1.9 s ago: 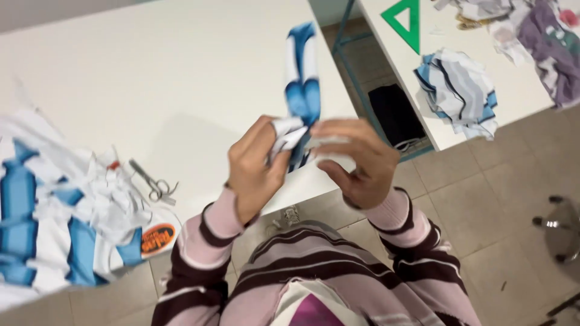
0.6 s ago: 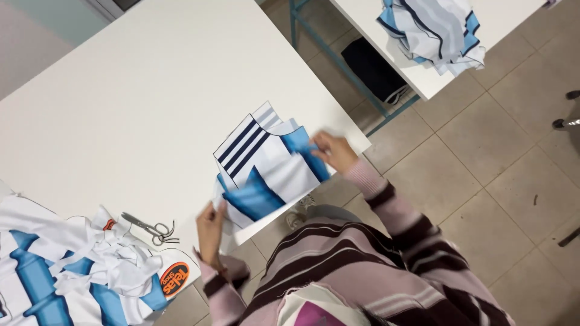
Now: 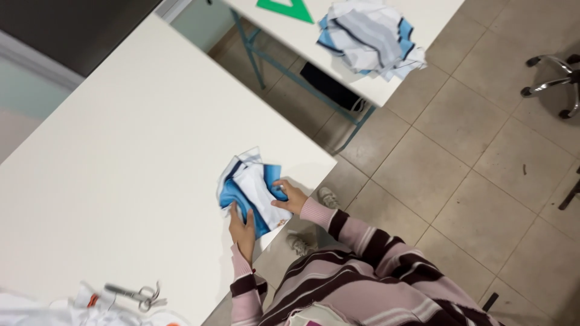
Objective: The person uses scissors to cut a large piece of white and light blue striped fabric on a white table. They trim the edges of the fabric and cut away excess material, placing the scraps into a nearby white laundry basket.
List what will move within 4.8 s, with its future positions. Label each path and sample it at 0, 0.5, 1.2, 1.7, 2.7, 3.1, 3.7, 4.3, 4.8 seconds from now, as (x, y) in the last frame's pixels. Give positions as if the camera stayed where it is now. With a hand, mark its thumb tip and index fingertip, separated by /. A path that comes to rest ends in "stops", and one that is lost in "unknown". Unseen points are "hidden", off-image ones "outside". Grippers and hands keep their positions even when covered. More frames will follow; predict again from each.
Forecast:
small blue and white fabric piece: (254, 195) (328, 100) (379, 77) (379, 77) (379, 77) (379, 77) hidden hidden hidden
white fabric pieces with navy stripes: (240, 165) (299, 58) (337, 54) (337, 54) (337, 54) hidden hidden hidden hidden
crumpled white fabric scrap: outside outside (400, 14) (382, 63) outside outside outside outside outside
large white and blue striped fabric: (54, 313) (54, 313) (54, 313) (54, 313) (54, 313) outside outside outside outside
left hand: (249, 209)/(230, 201) (286, 105)/(280, 82) (386, 36)/(378, 14) (358, 64)/(363, 61) (136, 285)/(118, 295) outside outside outside outside
right hand: (271, 202)/(273, 183) (337, 144)/(338, 128) (438, 174)/(437, 170) (409, 145)/(402, 142) (297, 187)/(295, 185) (271, 188)/(267, 187) (193, 250)/(164, 253) (124, 256)/(118, 268) (47, 199)/(52, 202)

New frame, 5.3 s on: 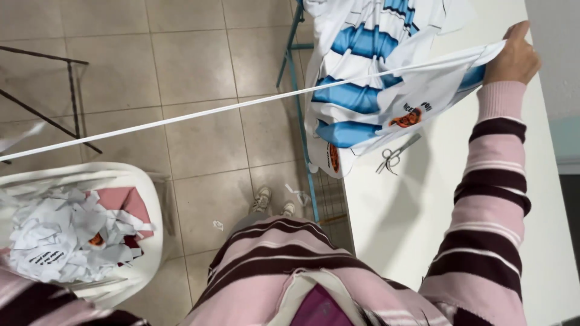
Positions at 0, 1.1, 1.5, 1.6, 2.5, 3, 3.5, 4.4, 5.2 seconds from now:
crumpled white fabric scrap: hidden (127, 152) (137, 169) (137, 171) (139, 168) (142, 171) (141, 193) (158, 203) (302, 111)
metal scissors: (395, 156) (363, 116) (365, 127) (367, 130) (261, 155) (235, 113) (206, 63) (197, 46) (337, 7)
large white and blue striped fabric: (376, 77) (333, 94) (331, 93) (333, 91) (339, 92) (340, 78) (344, 57) (339, 55) (330, 41)
long white fabric strip: (190, 116) (229, 137) (225, 146) (226, 147) (233, 146) (226, 148) (230, 150) (237, 158) (317, 114)
left hand: outside/(5, 133) (134, 149)/(145, 147) (145, 159)/(153, 160) (145, 159)/(153, 160) (146, 157)/(154, 157) (150, 162)/(158, 162) (154, 181)/(159, 181) (182, 195)/(181, 194) (323, 119)/(328, 117)
right hand: (514, 36)/(512, 41) (391, 147)/(395, 141) (390, 156)/(404, 143) (391, 157)/(406, 147) (290, 183)/(285, 175) (268, 145)/(275, 152) (291, 114)/(292, 123) (290, 113)/(291, 124) (350, 132)/(323, 139)

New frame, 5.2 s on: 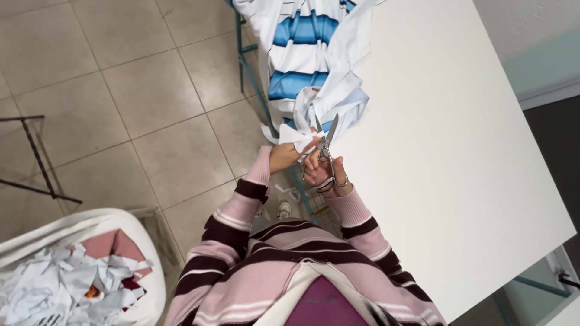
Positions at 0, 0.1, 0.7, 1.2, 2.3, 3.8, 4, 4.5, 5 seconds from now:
crumpled white fabric scrap: (292, 137) (295, 141) (305, 163) (192, 130) hidden hidden hidden hidden hidden
metal scissors: (326, 148) (329, 151) (342, 146) (354, 152) hidden (429, 215) (414, 175) hidden hidden
large white and blue striped fabric: (313, 63) (316, 65) (316, 67) (340, 82) (387, 102) (396, 90) (423, 85) (459, 155) (489, 213)
long white fabric strip: (308, 138) (311, 145) (307, 154) (236, 147) hidden hidden hidden hidden hidden
left hand: (315, 143)/(319, 139) (317, 147)/(321, 143) (299, 159)/(306, 155) (179, 141)/(174, 131) (251, 160)/(248, 138) (267, 113)/(270, 110) (357, 44)/(356, 48) unknown
right hand: (344, 157)/(317, 165) (347, 160)/(320, 167) (327, 158)/(328, 163) (338, 147)/(344, 147) (561, 182)/(550, 179) (423, 204)/(427, 206) (408, 173)/(407, 173) unknown

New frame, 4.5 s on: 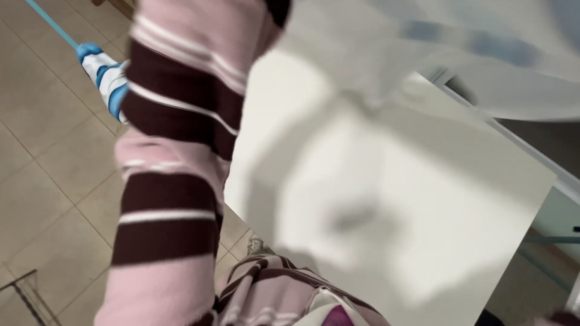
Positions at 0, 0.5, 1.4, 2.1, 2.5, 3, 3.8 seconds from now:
large white and blue striped fabric: (410, 138) (478, 180) (419, 208) (393, 213) (392, 216) (396, 229) (396, 251)

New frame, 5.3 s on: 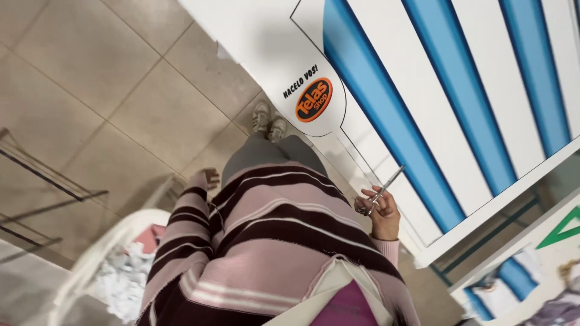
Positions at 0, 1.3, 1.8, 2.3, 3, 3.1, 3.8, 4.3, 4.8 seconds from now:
metal scissors: (381, 192) (353, 170) (339, 166) (342, 152) (343, 150) (344, 150) (347, 143) (349, 143) (352, 138)
large white and blue striped fabric: (426, 104) (431, 110) (425, 123) (433, 133) stops
left hand: (213, 166)/(218, 169) (302, 130)/(307, 123) (322, 124)/(332, 114) (332, 124)/(336, 121) (335, 118)/(342, 114) (340, 119)/(347, 114) stops
right hand: (367, 203)/(374, 189) (343, 180)/(345, 174) (332, 173)/(332, 175) (334, 157)/(332, 163) (331, 158)/(332, 165) (331, 158)/(332, 165) (337, 148)/(334, 158) (337, 150)/(337, 161) (341, 146)/(341, 159)

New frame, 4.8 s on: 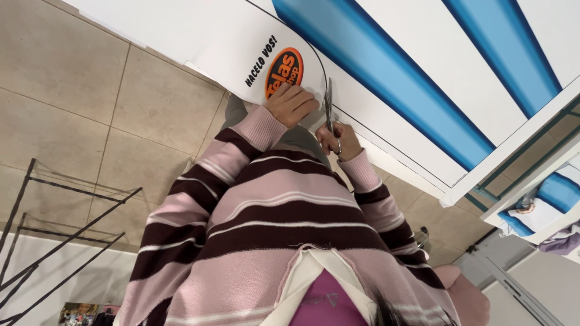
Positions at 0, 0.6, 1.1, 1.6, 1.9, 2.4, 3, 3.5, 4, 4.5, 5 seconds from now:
metal scissors: (330, 114) (329, 105) (331, 104) (329, 94) (330, 93) (331, 93) (334, 93) (328, 86) (330, 86) (329, 83) (336, 90)
large white and blue striped fabric: (426, 81) (426, 70) (426, 66) (426, 60) (426, 59) (425, 59) (428, 60) (428, 56) (427, 52) (427, 52) (403, 40)
left hand: (308, 107)/(315, 100) (303, 106)/(312, 101) (301, 106)/(309, 101) (301, 112)/(309, 105) (301, 112)/(309, 105) (301, 113)/(309, 106) (304, 113)/(310, 108) (305, 117)/(307, 112) (304, 117)/(306, 112) (302, 118)/(303, 114) (309, 133)/(308, 128)
right hand: (319, 128)/(323, 140) (318, 123)/(325, 131) (321, 127)/(330, 131) (322, 114)/(327, 122) (326, 112)/(327, 122) (326, 113)/(331, 123) (327, 120)/(339, 124) (323, 107)/(331, 116) (325, 110)/(334, 115) (326, 109)/(334, 112) (333, 116)/(340, 114)

